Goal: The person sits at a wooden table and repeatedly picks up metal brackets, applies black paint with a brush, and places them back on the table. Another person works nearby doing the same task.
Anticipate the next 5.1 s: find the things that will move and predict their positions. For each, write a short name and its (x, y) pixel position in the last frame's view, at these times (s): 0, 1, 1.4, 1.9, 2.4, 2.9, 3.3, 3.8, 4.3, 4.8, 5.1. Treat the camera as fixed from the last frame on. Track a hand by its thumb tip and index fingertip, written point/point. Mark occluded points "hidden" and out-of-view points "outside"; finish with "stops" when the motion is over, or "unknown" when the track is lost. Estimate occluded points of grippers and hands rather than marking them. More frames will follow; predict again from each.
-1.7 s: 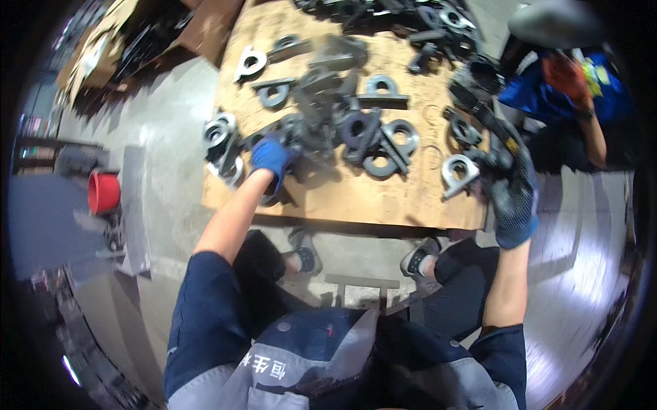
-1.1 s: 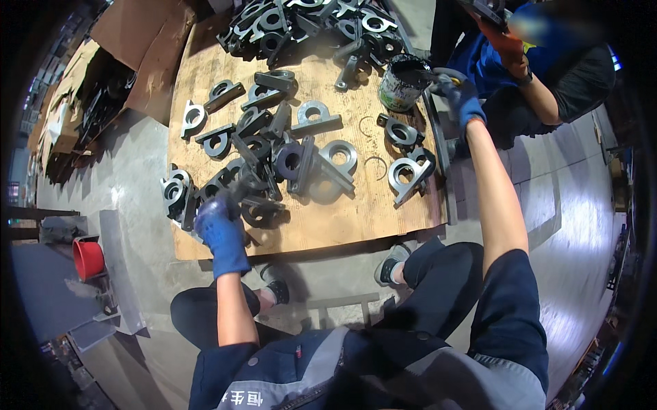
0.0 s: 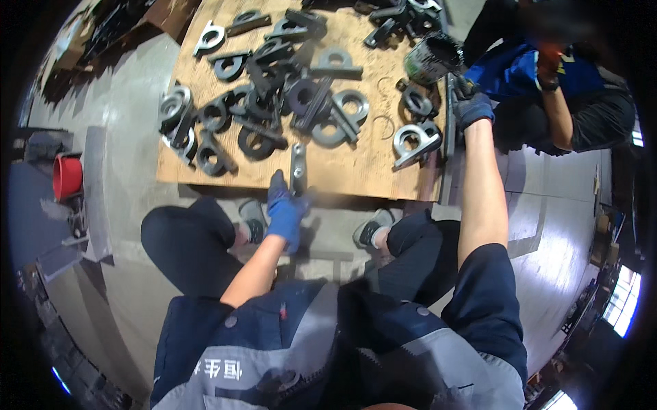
paint brush with yellow handle: (459, 80) (411, 90) (450, 79) (472, 62) (470, 74) (423, 132) (409, 162) (407, 164) (401, 172) (383, 174) (375, 162)
metal ring bracket: (298, 169) (299, 159) (385, 133) (398, 115) (386, 109) (255, 137) (268, 143) (256, 138) (255, 138) (259, 134) (260, 132)
left hand: (308, 190)/(281, 172) (307, 185)/(307, 188) (371, 179)/(379, 139) (361, 138)/(378, 124) (411, 154)/(412, 119) (238, 153)/(286, 134) (283, 177)/(291, 153) (273, 156)/(281, 157) (276, 170)/(276, 135) (269, 156)/(289, 133) (286, 166)/(295, 134)
right hand: (472, 83)/(465, 76) (447, 118)/(429, 101) (473, 114)/(454, 96) (492, 103)/(480, 91) (493, 105)/(474, 81) (493, 151)/(463, 126) (469, 163)/(430, 142) (459, 163)/(421, 142) (433, 179)/(411, 155) (406, 202)/(395, 165) (399, 197)/(396, 160)

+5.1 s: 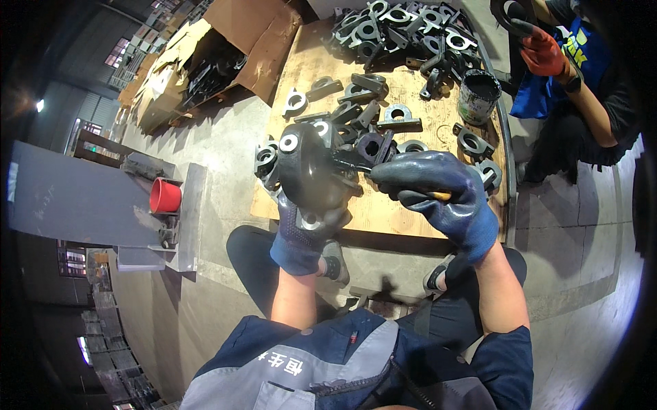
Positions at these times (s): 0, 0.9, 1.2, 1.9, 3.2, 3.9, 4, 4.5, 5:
paint brush with yellow handle: (374, 172) (382, 174) (379, 165) (380, 167) (369, 176) (376, 182) (377, 182) (378, 188) (383, 172)
metal ring bracket: (308, 164) (311, 169) (312, 167) (312, 167) (313, 163) (329, 163) (330, 164) (336, 164) (333, 173)
left hand: (325, 187)/(333, 166) (303, 179)/(328, 178) (323, 189)/(337, 179) (320, 191)/(333, 174) (335, 192)/(284, 150) (343, 198)/(304, 150) (345, 197)/(305, 150) (352, 191)/(312, 152) (327, 184)/(316, 163)
right hand: (398, 198)/(391, 169) (414, 163)/(390, 158) (422, 156)/(392, 152) (417, 158)/(389, 153) (394, 188)/(385, 170) (385, 197)/(371, 176) (384, 196)/(371, 174) (397, 202)/(368, 179) (410, 188)/(394, 166)

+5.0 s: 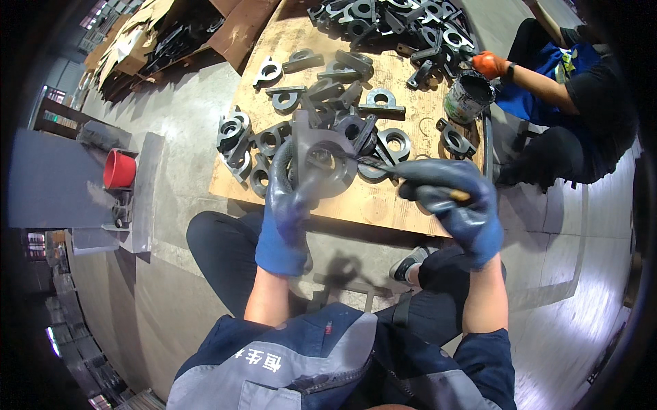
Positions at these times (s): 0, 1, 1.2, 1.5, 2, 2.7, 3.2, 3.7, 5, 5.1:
paint brush with yellow handle: (395, 172) (385, 180) (384, 196) (377, 197) (378, 191) (414, 158) (439, 136) (443, 140) (445, 138) (443, 131)
metal ring bracket: (321, 160) (310, 164) (302, 169) (296, 181) (301, 172) (290, 163) (243, 129) (255, 114) hidden hidden
metal ring bracket: (270, 139) (270, 139) (270, 139) (270, 139) (270, 139) (270, 139) (270, 139) (270, 139) (264, 108) (275, 108)
left hand: (316, 173)/(301, 145) (304, 184)/(317, 197) (295, 180)/(326, 191) (292, 188)/(329, 201) (292, 179)/(324, 186) (280, 168)/(314, 173) (241, 129)/(247, 133) (253, 108)/(250, 114) (250, 98)/(255, 97) (259, 102)/(268, 101)
right hand: (424, 194)/(408, 166) (410, 203)/(398, 180) (415, 203)/(398, 184) (416, 195)/(396, 179) (421, 188)/(393, 176) (453, 160)/(431, 147) (481, 150)/(465, 134) (465, 154)/(466, 139) (456, 168)/(466, 143) (454, 167)/(462, 142)

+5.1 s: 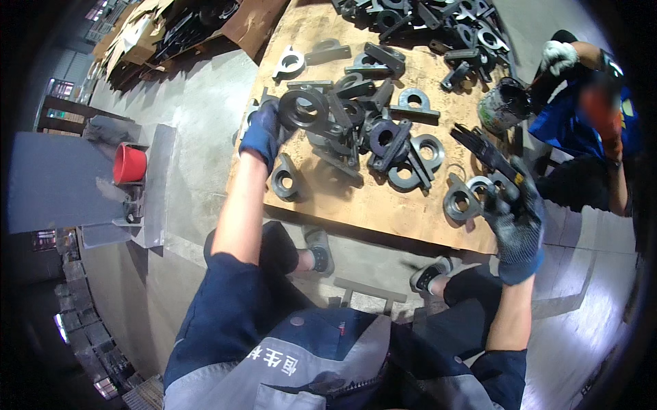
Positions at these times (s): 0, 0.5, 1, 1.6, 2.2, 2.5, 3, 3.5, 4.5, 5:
paint brush with yellow handle: (491, 157) (478, 163) (513, 153) (526, 209) (468, 238) (474, 242) (473, 245) (465, 250) (470, 240) (459, 222)
metal ring bracket: (304, 111) (469, 255) (503, 249) (412, 218) (395, 224) (395, 224) (395, 223) (396, 222) (392, 222) (390, 218)
left hand: (283, 100)/(293, 98) (453, 206)/(466, 213) (497, 250)/(499, 237) (393, 249)/(411, 233) (392, 255)/(392, 242) (394, 253)/(392, 246) (395, 254)/(392, 249) (390, 251)/(391, 240) (387, 245)/(383, 240) (385, 243)/(386, 239)
right hand: (498, 198)/(509, 172) (516, 194)/(495, 169) (533, 185)/(521, 158) (566, 229)/(552, 200) (492, 246)/(480, 228) (500, 246)/(485, 227) (492, 253)/(480, 231) (472, 267)/(470, 244) (493, 255)/(481, 226) (492, 231)/(469, 211)

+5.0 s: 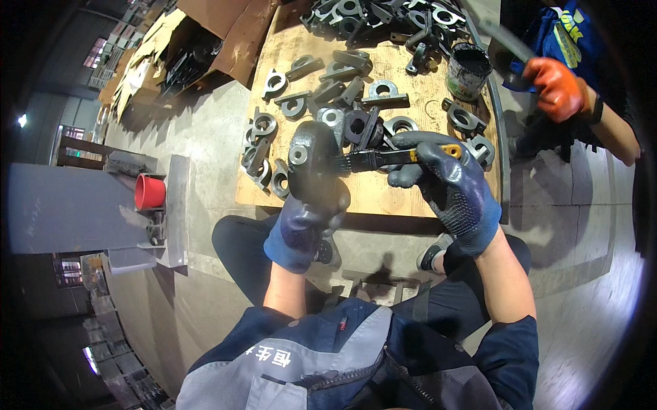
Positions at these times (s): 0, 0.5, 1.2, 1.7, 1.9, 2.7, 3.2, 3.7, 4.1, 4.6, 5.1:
paint brush with yellow handle: (390, 158) (386, 155) (382, 153) (384, 146) (387, 145) (386, 153) (392, 146) (402, 130) (415, 110) (391, 106) (405, 93)
metal ring bracket: (313, 159) (313, 155) (316, 153) (318, 151) (320, 152) (317, 152) (320, 154) (322, 149) (371, 168) (383, 169) (350, 160)
left hand: (333, 193)/(339, 194) (332, 191)/(341, 185) (337, 187)/(345, 177) (339, 187)/(344, 172) (342, 186)/(346, 171) (339, 186)/(345, 178) (343, 189)/(346, 183) (337, 188)/(329, 164) (363, 185)/(340, 151) (366, 196)/(349, 157) (338, 192)/(326, 182)
right hand: (423, 157)/(402, 148) (416, 167)/(396, 145) (403, 173)/(393, 151) (421, 152)/(397, 136) (423, 153)/(399, 136) (426, 170)/(405, 143) (420, 148)/(400, 138) (432, 155)/(433, 125) (453, 126)/(428, 108) (415, 139)/(403, 113) (439, 132)/(432, 107)

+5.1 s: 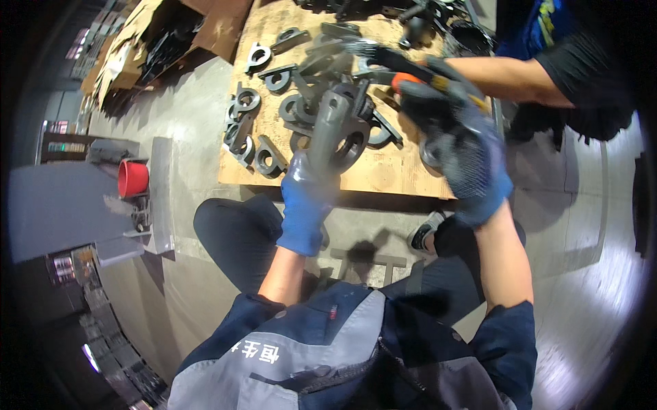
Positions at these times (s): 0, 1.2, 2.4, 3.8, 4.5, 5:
paint brush with yellow handle: (406, 65) (366, 150) (369, 154) (369, 152) (365, 149) (382, 132)
metal ring bracket: (340, 135) (310, 128) (315, 127) (316, 130) (316, 128) (310, 133)
left hand: (328, 169)/(314, 158) (315, 171)/(295, 149) (316, 169)/(300, 153) (316, 174)/(302, 155) (314, 163)/(305, 159) (321, 167)/(316, 159)
right hand: (442, 109)/(434, 82) (397, 176)/(355, 144) (395, 174)/(356, 143) (392, 168)/(357, 141) (381, 166)/(355, 141) (420, 125)/(401, 114)

